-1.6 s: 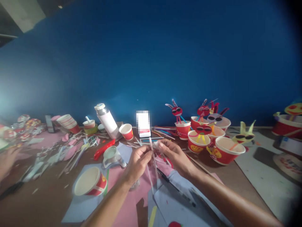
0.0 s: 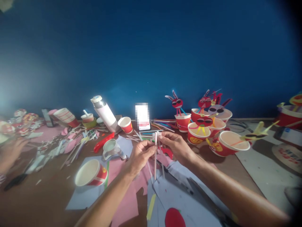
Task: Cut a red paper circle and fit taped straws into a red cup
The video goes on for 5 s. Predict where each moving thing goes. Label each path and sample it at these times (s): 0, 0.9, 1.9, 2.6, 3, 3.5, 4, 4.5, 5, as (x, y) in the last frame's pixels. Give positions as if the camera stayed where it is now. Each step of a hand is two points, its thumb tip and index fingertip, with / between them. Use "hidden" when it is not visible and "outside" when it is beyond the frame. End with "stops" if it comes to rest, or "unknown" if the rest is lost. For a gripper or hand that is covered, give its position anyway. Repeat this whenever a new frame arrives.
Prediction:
left hand: (158, 146)/(158, 149) (159, 146)/(156, 150) (159, 148)/(156, 152) (160, 149)/(157, 152) (160, 148)/(157, 152) (160, 149)/(157, 153) (160, 149)/(157, 153) (160, 149)/(157, 153) (157, 143)/(158, 141)
right hand: (159, 136)/(157, 139) (158, 138)/(157, 141) (157, 140)/(158, 144) (158, 140)/(157, 143) (158, 140)/(157, 143) (156, 141)/(157, 145) stops

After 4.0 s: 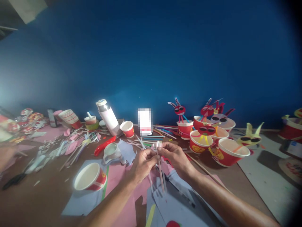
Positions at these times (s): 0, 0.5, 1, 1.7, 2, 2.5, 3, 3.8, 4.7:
bunch of white straws: (160, 166) (160, 166) (161, 168) (148, 169) (131, 167) (126, 192) (131, 187) (136, 188) (135, 183)
translucent plastic straw: hidden hidden hidden hidden hidden (147, 165) (151, 162) (155, 174) (157, 208)
left hand: (162, 156)/(158, 160) (161, 156)/(158, 160) (159, 150)/(160, 147) (151, 145)/(154, 143) (123, 146)/(128, 144) (122, 160)/(127, 159) (126, 163)/(129, 162) (130, 164)/(132, 163) (130, 163)/(132, 158)
right hand: (158, 148)/(159, 151) (159, 148)/(160, 152) (157, 149)/(158, 151) (149, 153)/(146, 149) (142, 144)/(141, 140) (140, 151)/(146, 154) (147, 141)/(152, 148) (148, 160)/(152, 166) (146, 183)/(149, 190)

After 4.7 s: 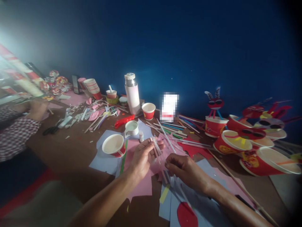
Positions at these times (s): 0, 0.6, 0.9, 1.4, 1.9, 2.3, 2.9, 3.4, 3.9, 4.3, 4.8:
bunch of white straws: (160, 161) (161, 161) (162, 159) (167, 160) (172, 156) (174, 155) (176, 156) (193, 151) (200, 154) (200, 154) (201, 159)
translucent plastic straw: (179, 188) (182, 187) (181, 185) (184, 187) (186, 184) (186, 178) (182, 168) (202, 164) (208, 168) (208, 168) (209, 164)
left hand: (157, 142)/(158, 138) (158, 142)/(159, 139) (159, 141)/(160, 138) (163, 141)/(164, 137) (171, 137)/(172, 135) (175, 135)/(174, 134) (179, 134)/(179, 134) (207, 134)/(208, 128) (218, 138)/(217, 131) stops
right hand: (169, 164)/(171, 171) (170, 157)/(171, 164) (169, 161)/(171, 169) (171, 159)/(174, 167) (176, 156)/(179, 164) (179, 155)/(181, 163) (185, 149)/(185, 157) (211, 132)/(202, 133) (214, 134)/(208, 137) (212, 134)/(207, 137) (215, 133)/(209, 137)

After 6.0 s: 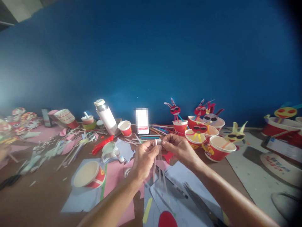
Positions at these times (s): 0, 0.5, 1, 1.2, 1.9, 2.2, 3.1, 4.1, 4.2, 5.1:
translucent plastic straw: (163, 170) (165, 174) (164, 170) (165, 171) (166, 170) (167, 174) (170, 176) (168, 173) (168, 173) (166, 175)
left hand: (163, 144)/(164, 141) (164, 146)/(165, 141) (159, 142)/(160, 141) (159, 143)/(160, 142) (163, 144)/(162, 145) (162, 144)/(161, 145) (161, 143)/(162, 143) (164, 146)/(166, 145) (164, 147)/(165, 145) (164, 148)/(166, 147)
right hand: (162, 141)/(165, 146) (165, 142)/(163, 146) (165, 143)/(162, 144) (165, 144)/(161, 144) (166, 142)/(164, 144) (166, 143)/(163, 144) (170, 140)/(167, 142) (167, 141)/(167, 143) (166, 141)/(166, 143) (168, 143)/(163, 142)

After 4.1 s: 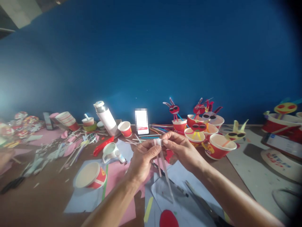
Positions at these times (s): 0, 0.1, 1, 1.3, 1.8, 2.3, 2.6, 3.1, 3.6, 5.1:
bunch of white straws: (159, 159) (159, 158) (157, 160) (155, 161) (152, 159) (155, 158) (158, 161) (159, 160) (158, 156) (157, 157)
translucent plastic straw: (166, 172) (166, 171) (164, 174) (161, 172) (156, 177) (160, 171) (159, 171) (160, 171) (167, 172) (162, 169)
left hand: (162, 145)/(164, 144) (162, 146)/(163, 144) (162, 147)/(164, 146) (162, 146)/(165, 148) (160, 145)/(163, 145) (162, 147)/(163, 146) (165, 149)/(166, 147) (167, 148)/(168, 149) (160, 143)/(162, 142) (160, 144)/(164, 141)
right hand: (164, 140)/(164, 142) (164, 140)/(164, 142) (166, 142)/(161, 142) (168, 143)/(164, 146) (174, 138)/(172, 140) (167, 143)/(165, 146) (168, 145)/(166, 148) (170, 145)/(168, 147) (169, 137)/(164, 139) (165, 137)/(164, 140)

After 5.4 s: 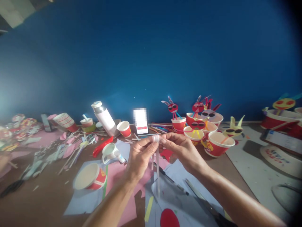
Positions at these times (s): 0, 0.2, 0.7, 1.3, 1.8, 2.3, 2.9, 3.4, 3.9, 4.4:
translucent plastic straw: (158, 167) (157, 167) (158, 168) (157, 177) (160, 178) (159, 172) (160, 167) (160, 168) (161, 169) (163, 169)
left hand: (158, 142)/(161, 135) (158, 142)/(160, 134) (161, 143)/(163, 136) (158, 141)/(161, 135) (159, 142)/(161, 135) (158, 142)/(158, 134) (158, 142)/(160, 141) (159, 142)/(161, 142) (160, 145)/(162, 143) (164, 145)/(164, 143)
right hand: (162, 139)/(162, 145) (162, 139)/(162, 146) (162, 138)/(162, 144) (161, 139)/(161, 143) (161, 140)/(160, 143) (162, 141)/(160, 144) (162, 139)/(163, 138) (163, 142)/(162, 144) (166, 142)/(161, 143) (169, 145)/(165, 146)

